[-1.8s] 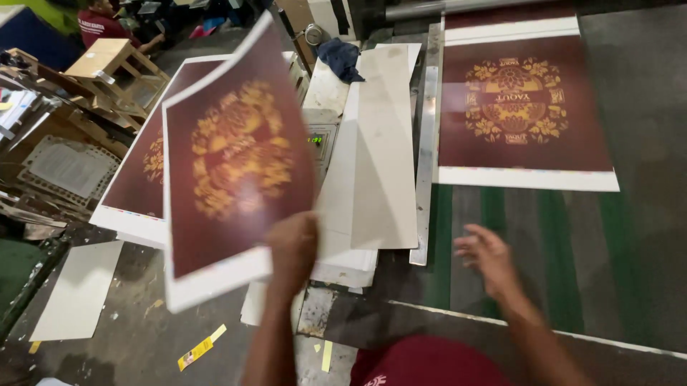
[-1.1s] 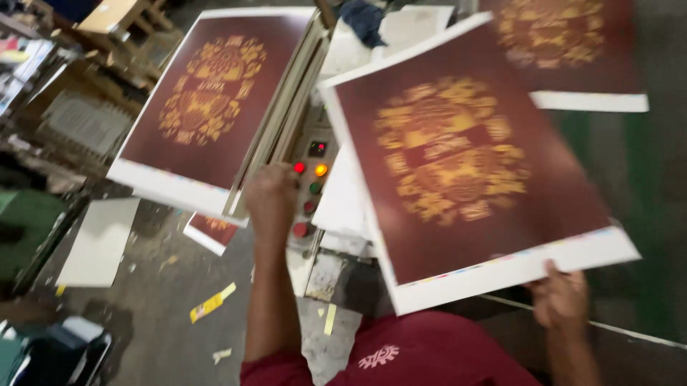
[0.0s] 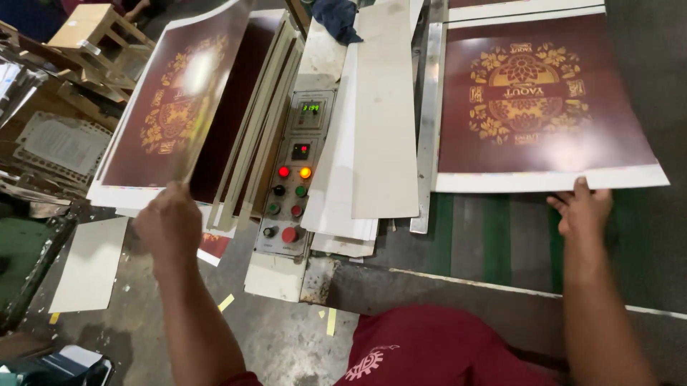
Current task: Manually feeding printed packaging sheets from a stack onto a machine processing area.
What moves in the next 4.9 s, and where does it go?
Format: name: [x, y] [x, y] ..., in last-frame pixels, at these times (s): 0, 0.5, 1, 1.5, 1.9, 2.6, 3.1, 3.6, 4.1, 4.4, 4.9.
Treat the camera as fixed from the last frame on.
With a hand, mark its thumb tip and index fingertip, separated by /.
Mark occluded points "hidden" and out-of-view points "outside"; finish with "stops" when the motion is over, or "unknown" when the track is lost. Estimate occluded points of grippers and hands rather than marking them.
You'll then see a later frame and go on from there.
maroon and gold printed sheet: [531, 96] [486, 41] [486, 41] [486, 41] hidden hidden hidden hidden hidden hidden hidden
maroon and gold printed sheet: [180, 99] [287, 151] [422, 141] [535, 158] [531, 133] [507, 38] [507, 38] [507, 38] hidden hidden hidden
maroon and gold printed sheet: [234, 107] [234, 107] [234, 107] [234, 107] [189, 98] [282, 140] [395, 139] [532, 155] [533, 134] [529, 108] [510, 53]
maroon and gold printed sheet: hidden hidden hidden hidden [172, 99] [172, 99] [172, 99] [172, 99] [188, 90] [216, 123] [332, 151]
left hand: [181, 187]/[183, 202] [414, 211]/[405, 215] [338, 182]/[333, 179] [210, 200]/[186, 200] [171, 186]/[167, 201] [383, 198]/[380, 202] [357, 187]/[360, 175] [214, 200]/[192, 196] [170, 170]/[166, 190] [256, 182]/[255, 193] [462, 225]/[451, 226]
right hand: [581, 178]/[584, 171] [433, 247]/[427, 225] [523, 234]/[523, 225] [612, 281]/[625, 268] [588, 232]/[596, 225] [440, 244]/[435, 224] [501, 234]/[499, 226] [612, 278]/[615, 270] [586, 238]/[595, 229] [576, 207]/[575, 204] [432, 269]/[427, 247]

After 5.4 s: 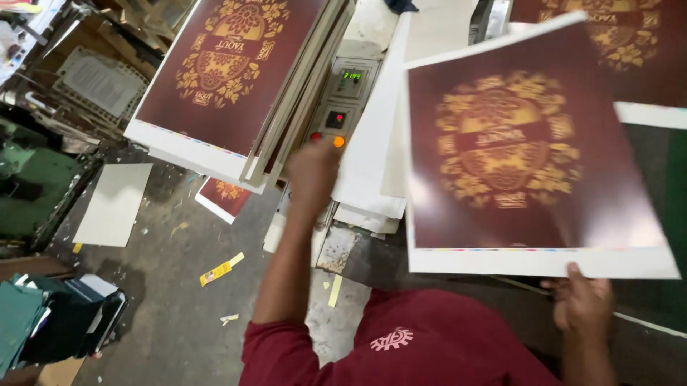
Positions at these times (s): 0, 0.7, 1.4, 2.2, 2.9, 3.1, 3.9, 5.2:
maroon and gold printed sheet: [507, 145] [592, 160] [625, 45] [625, 45] [625, 45] hidden hidden hidden
maroon and gold printed sheet: [231, 54] [233, 52] [300, 94] [498, 143] [598, 172] [596, 152] outside outside
maroon and gold printed sheet: hidden hidden [225, 46] [225, 46] [242, 52] [240, 48] [385, 129] [583, 168]
maroon and gold printed sheet: hidden hidden hidden hidden [299, 57] [299, 57] [299, 57] [235, 56]
left hand: [332, 159]/[338, 146] [217, 156]/[213, 165] [340, 163]/[341, 166] [321, 140]/[325, 137] [209, 140]/[201, 152] [210, 123]/[210, 141] [496, 214]/[490, 211] [231, 165]/[225, 170]
right hand: [569, 265]/[574, 257] [624, 294]/[639, 285] [529, 236]/[527, 224] [575, 264]/[577, 262] [643, 310]/[650, 304] [625, 273]/[635, 268] [461, 257]/[464, 233] [630, 289]/[645, 282]

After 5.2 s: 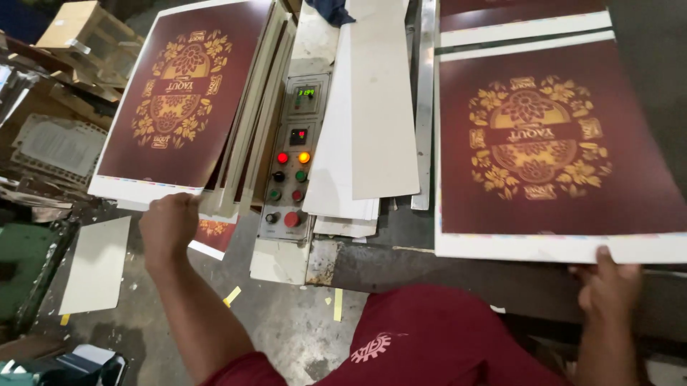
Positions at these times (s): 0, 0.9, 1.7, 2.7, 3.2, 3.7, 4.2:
maroon and gold printed sheet: [535, 142] outside outside outside hidden hidden hidden
maroon and gold printed sheet: [180, 91] [269, 151] [488, 149] [522, 101] [507, 11] stops
maroon and gold printed sheet: hidden [122, 89] [122, 89] [163, 95] [313, 151] [450, 130] [541, 152]
left hand: [196, 198]/[191, 204] [408, 201]/[398, 208] [218, 173]/[186, 173] [172, 171]/[176, 187] [431, 204]/[424, 206] [384, 178]/[383, 160] [221, 189]/[196, 194]
right hand: [599, 247]/[611, 238] [415, 247]/[411, 227] [574, 273]/[579, 264] [586, 197]/[583, 194] [459, 237]/[453, 222] [522, 229]/[521, 226] [620, 271]/[617, 266]

